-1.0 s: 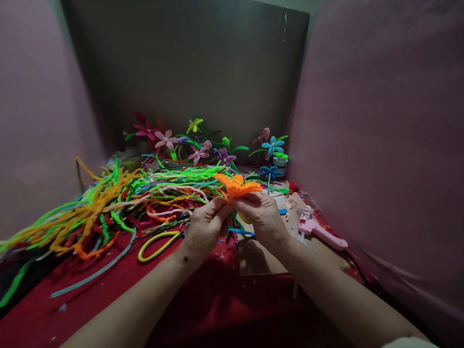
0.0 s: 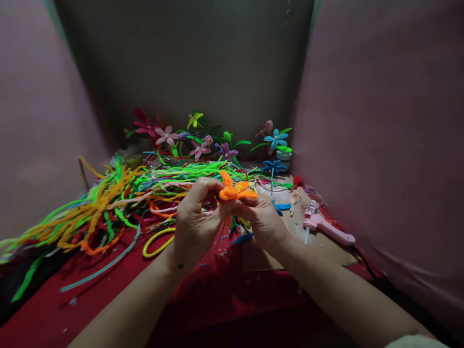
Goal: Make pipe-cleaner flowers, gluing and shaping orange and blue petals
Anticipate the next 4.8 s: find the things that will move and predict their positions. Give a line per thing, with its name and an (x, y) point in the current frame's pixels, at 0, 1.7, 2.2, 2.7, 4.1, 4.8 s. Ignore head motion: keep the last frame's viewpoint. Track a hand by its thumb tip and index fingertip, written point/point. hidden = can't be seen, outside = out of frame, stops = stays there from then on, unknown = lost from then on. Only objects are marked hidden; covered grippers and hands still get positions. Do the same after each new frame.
left hand: (236, 205)/(226, 192) (232, 198)/(223, 191) (232, 207)/(238, 198) (233, 202)/(229, 204) (232, 203)/(229, 207) (236, 201)/(233, 206)
right hand: (230, 207)/(228, 201) (234, 201)/(232, 195) (236, 197)/(233, 192) (232, 202)/(229, 194) (236, 200)/(235, 201) (237, 198)/(235, 197)

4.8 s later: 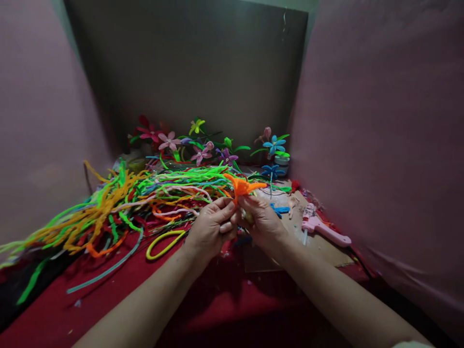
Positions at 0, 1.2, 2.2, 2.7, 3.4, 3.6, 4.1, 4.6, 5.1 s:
orange pipe-cleaner flower: (241, 188) (244, 186) (241, 189) (248, 189) (247, 188) (248, 190) (235, 178) (248, 186) (243, 194)
left hand: (238, 203)/(236, 208) (245, 208)/(243, 210) (241, 210)/(240, 219) (241, 207)/(240, 216) (239, 204)/(240, 214) (240, 206)/(240, 220) (233, 199)/(230, 212) (230, 201)/(229, 205) (237, 202)/(235, 212)
right hand: (240, 201)/(237, 200) (243, 200)/(242, 195) (243, 203)/(236, 203) (243, 203)/(241, 203) (242, 202)/(237, 201) (243, 203)/(237, 204) (230, 198)/(226, 200) (240, 199)/(234, 200) (244, 204)/(238, 203)

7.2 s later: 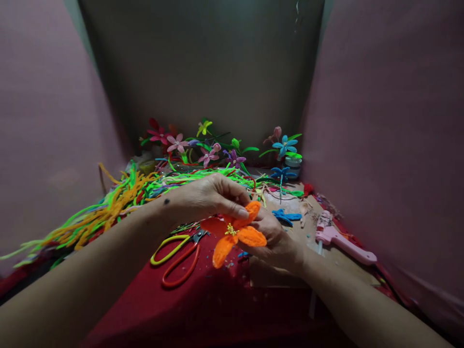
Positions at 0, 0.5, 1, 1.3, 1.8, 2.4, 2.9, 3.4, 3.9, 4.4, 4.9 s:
orange pipe-cleaner flower: (234, 232) (236, 235) (235, 233) (233, 233) (247, 206) (253, 206) (254, 206) (250, 218) (252, 219) (242, 232) (241, 227)
left hand: (252, 217)/(251, 220) (236, 221)/(232, 224) (238, 222)/(241, 224) (246, 219)/(243, 215) (244, 229)/(238, 242) (230, 206)/(229, 195) (233, 230)/(239, 220) (235, 201)/(237, 174) (229, 204)/(236, 195) (259, 213)/(252, 221) (254, 204)/(245, 213)
right hand: (237, 240)/(242, 249) (237, 243)/(238, 250) (236, 240)/(235, 246) (237, 238)/(238, 245) (249, 219)/(245, 222) (251, 220)/(247, 218) (252, 221)/(247, 220) (250, 230)/(245, 232) (252, 229)/(247, 232) (244, 236)/(239, 240) (244, 233)/(244, 240)

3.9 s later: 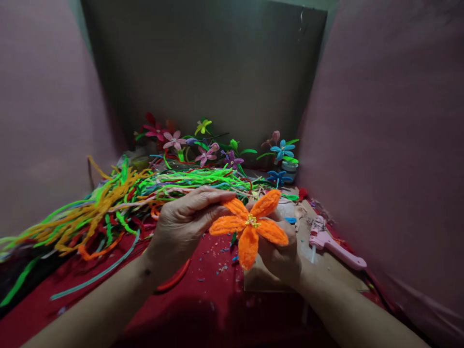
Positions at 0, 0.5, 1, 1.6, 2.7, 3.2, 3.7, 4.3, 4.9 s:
orange pipe-cleaner flower: (251, 222) (241, 236) (239, 230) (257, 240) (251, 206) (262, 192) (261, 193) (254, 191) (254, 199)
left hand: (228, 206)/(236, 197) (260, 217)/(251, 224) (254, 207)/(244, 216) (258, 232)/(252, 245) unknown
right hand: (250, 233)/(245, 235) (241, 240)/(237, 244) (242, 236)/(241, 243) (238, 239)/(243, 247) (250, 217)/(247, 219) (259, 197)/(250, 197) (253, 201)/(248, 200) (250, 204)/(248, 201) (243, 210)/(240, 205)

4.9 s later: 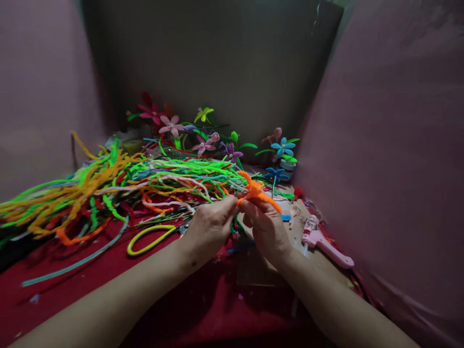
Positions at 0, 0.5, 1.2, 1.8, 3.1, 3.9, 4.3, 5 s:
left hand: (237, 210)/(237, 219) (245, 204)/(243, 213) (246, 207)/(246, 213) (236, 212)/(243, 217) (242, 203)/(234, 217) (244, 209)/(240, 216) (244, 206)/(248, 216) (244, 206)/(245, 214)
right hand: (244, 203)/(240, 198) (249, 199)/(244, 198) (245, 203)/(243, 201) (245, 202)/(241, 203) (241, 205)/(239, 203) (243, 202)/(243, 200) (249, 202)/(245, 206) (249, 204)/(242, 201)

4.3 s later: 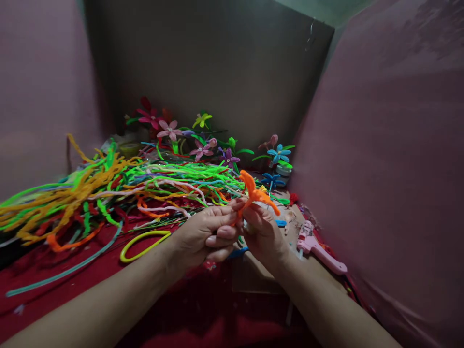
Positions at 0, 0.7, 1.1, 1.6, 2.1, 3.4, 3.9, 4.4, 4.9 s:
orange pipe-cleaner flower: (254, 194) (254, 191) (257, 195) (258, 190) (256, 197) (242, 204) (242, 205) (242, 199) (241, 200)
left hand: (241, 212)/(244, 222) (240, 213)/(241, 220) (240, 217)/(237, 223) (240, 213)/(239, 222) (235, 218)/(233, 227) (215, 185)/(223, 199) (227, 206)/(225, 217) (233, 222)/(231, 229) (223, 227)/(222, 227)
right hand: (246, 208)/(241, 213) (245, 211)/(239, 207) (243, 208)/(239, 205) (246, 209)/(238, 204) (240, 209)/(237, 207) (243, 213)/(234, 216) (236, 218)/(229, 214) (241, 210)/(233, 211) (242, 209)/(236, 215)

